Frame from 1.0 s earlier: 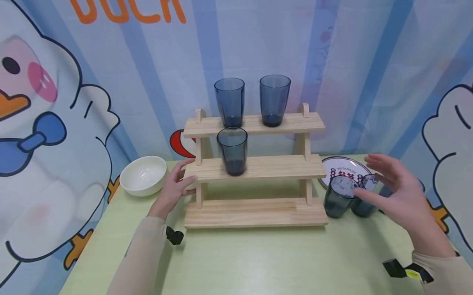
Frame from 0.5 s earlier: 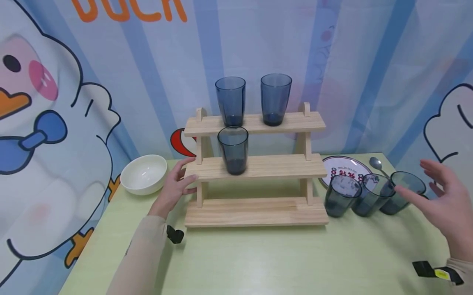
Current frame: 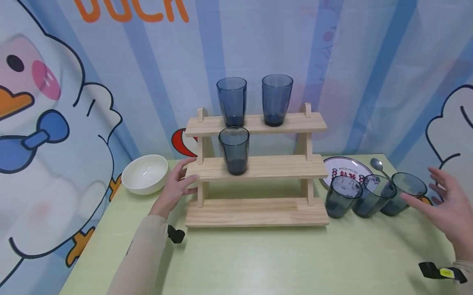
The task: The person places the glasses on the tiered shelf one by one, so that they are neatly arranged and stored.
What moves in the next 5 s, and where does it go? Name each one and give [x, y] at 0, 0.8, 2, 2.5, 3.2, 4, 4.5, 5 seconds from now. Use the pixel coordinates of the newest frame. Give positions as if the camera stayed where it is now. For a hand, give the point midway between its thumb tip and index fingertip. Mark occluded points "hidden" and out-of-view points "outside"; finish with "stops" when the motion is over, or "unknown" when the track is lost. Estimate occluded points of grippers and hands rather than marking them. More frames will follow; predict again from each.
smoky blue drinking glass: [402, 194] [402, 194] [415, 197] [436, 186] [412, 162] [330, 154] [300, 154] [284, 150]
right hand: [404, 178] [391, 181] [405, 183] [430, 172] [401, 150] [323, 143] [292, 143] [279, 139]

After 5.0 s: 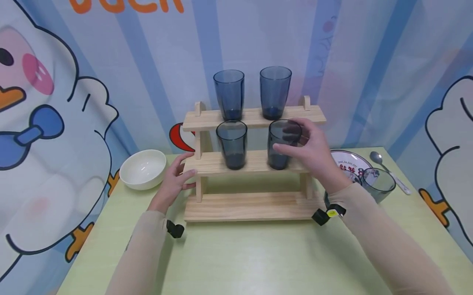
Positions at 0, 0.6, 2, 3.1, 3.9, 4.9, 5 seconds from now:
smoky blue drinking glass: [376, 186] [376, 186] [376, 186] [376, 186] [375, 194] [400, 196] [406, 196]
right hand: [278, 133] [271, 130] [322, 147] [362, 173] [362, 177] [385, 177] [390, 176]

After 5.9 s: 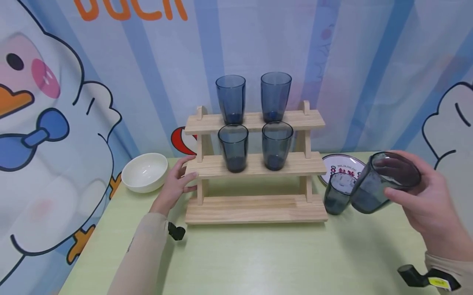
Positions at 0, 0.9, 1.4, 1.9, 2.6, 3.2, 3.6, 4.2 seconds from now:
smoky blue drinking glass: [383, 183] [308, 185] [275, 192] [254, 196] [239, 196] stops
right hand: [370, 168] [299, 173] [268, 181] [249, 184] [234, 185] [232, 185] [238, 185] [267, 189]

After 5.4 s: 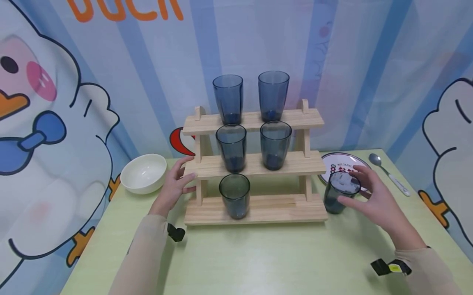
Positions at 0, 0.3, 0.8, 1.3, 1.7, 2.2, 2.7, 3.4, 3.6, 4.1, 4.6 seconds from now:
smoky blue drinking glass: [341, 193] [340, 193] [341, 193] [341, 193] [344, 197] [351, 194] [339, 192] [302, 191] [291, 193] [280, 194] [280, 195]
right hand: [337, 178] [337, 180] [333, 181] [333, 181] [335, 183] [341, 181] [331, 179] [295, 180] [285, 181] [274, 183] [274, 183]

